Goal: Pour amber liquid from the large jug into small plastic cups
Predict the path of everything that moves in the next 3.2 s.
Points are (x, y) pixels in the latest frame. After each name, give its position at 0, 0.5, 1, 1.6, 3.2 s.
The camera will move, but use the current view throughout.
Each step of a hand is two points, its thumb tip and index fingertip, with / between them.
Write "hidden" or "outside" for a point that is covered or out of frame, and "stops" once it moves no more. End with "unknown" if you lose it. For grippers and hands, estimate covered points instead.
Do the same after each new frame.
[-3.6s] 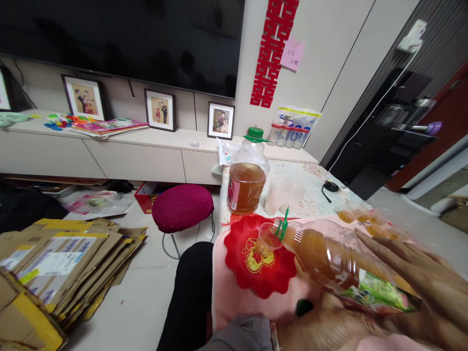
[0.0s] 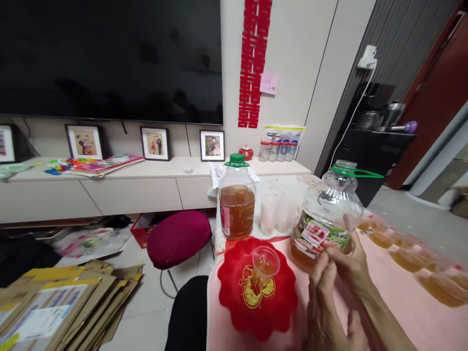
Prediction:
large open jug with green handle: (327, 222) (320, 227) (314, 232) stops
small clear plastic cup: (265, 266) (265, 266) (265, 266) (263, 263) (273, 282)

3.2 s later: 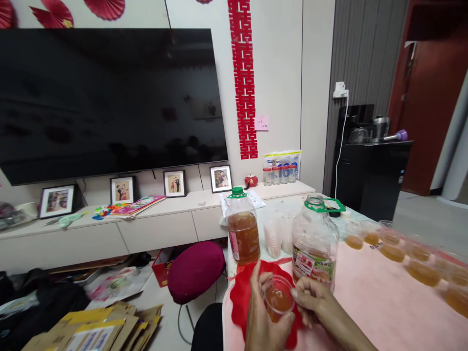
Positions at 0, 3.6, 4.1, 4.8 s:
small clear plastic cup: (279, 298) (378, 251) stops
left hand: (288, 310)/(258, 267) (285, 312)/(283, 285) (280, 237)/(286, 228) (291, 236)/(293, 227)
right hand: (290, 287)/(301, 302) (355, 264)/(357, 276) (355, 264)/(357, 278) (354, 264)/(355, 283)

